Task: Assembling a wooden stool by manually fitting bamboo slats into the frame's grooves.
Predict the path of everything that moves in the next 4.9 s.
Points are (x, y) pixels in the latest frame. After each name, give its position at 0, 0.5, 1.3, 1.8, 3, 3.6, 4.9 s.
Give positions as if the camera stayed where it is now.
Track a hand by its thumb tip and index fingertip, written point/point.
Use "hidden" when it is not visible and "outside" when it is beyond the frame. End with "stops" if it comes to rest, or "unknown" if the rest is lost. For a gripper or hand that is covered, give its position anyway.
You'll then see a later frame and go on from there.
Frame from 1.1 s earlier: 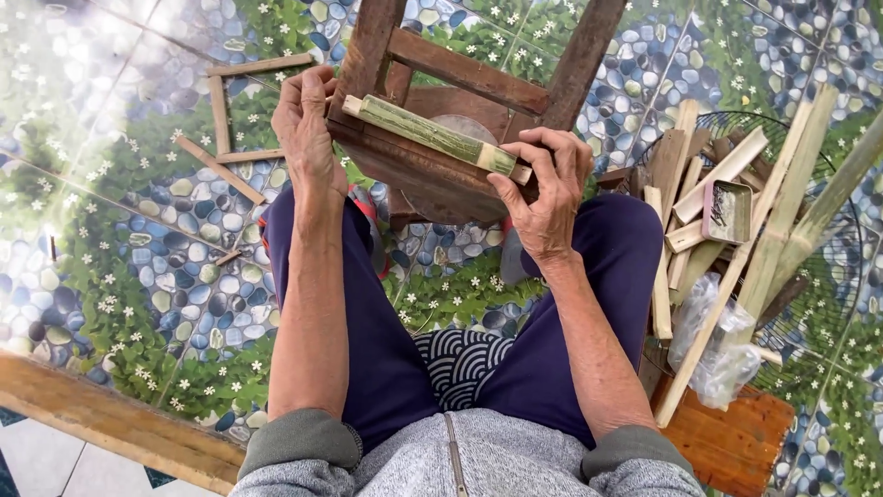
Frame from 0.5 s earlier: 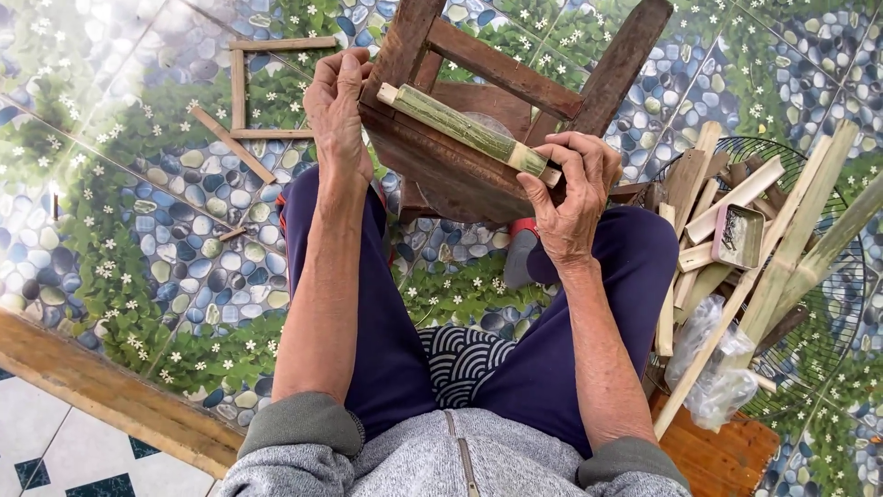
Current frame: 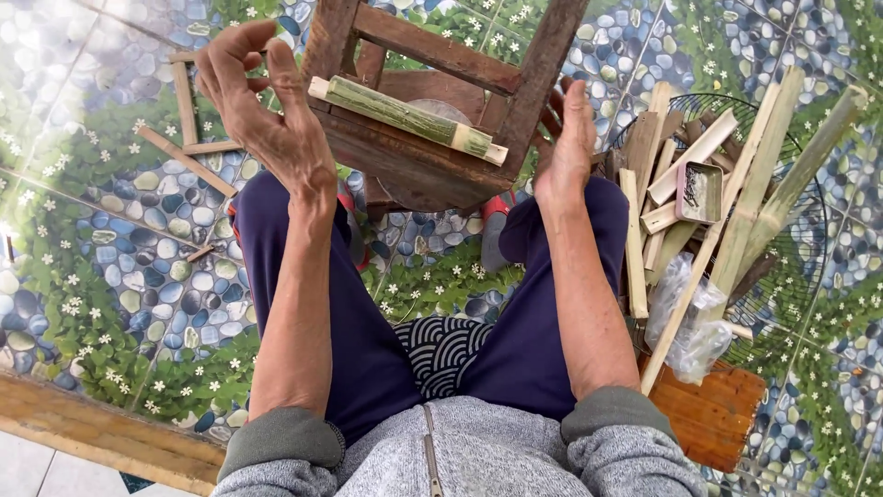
left hand: (273, 55)/(273, 37) (499, 335)/(582, 274) (390, 354)/(490, 277) (275, 58)/(276, 42) (297, 63)/(301, 43) (278, 58)/(296, 49) (291, 83)/(307, 71)
right hand: (578, 87)/(563, 78) (565, 92)/(543, 84) (555, 94)/(523, 99) (552, 99)/(526, 110) (537, 101)/(513, 114) (564, 115)/(576, 92) (460, 207)/(492, 161)

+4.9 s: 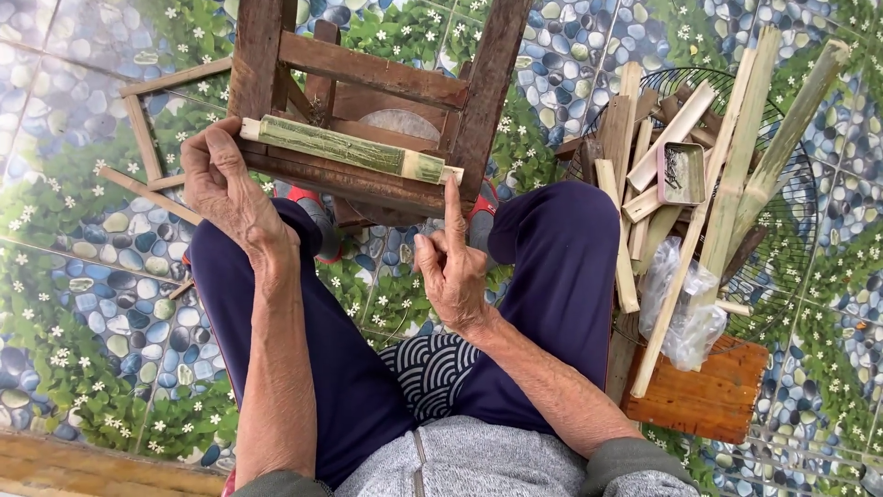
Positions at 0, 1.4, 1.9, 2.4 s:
left hand: (219, 135)/(237, 117) (235, 134)/(238, 134) stops

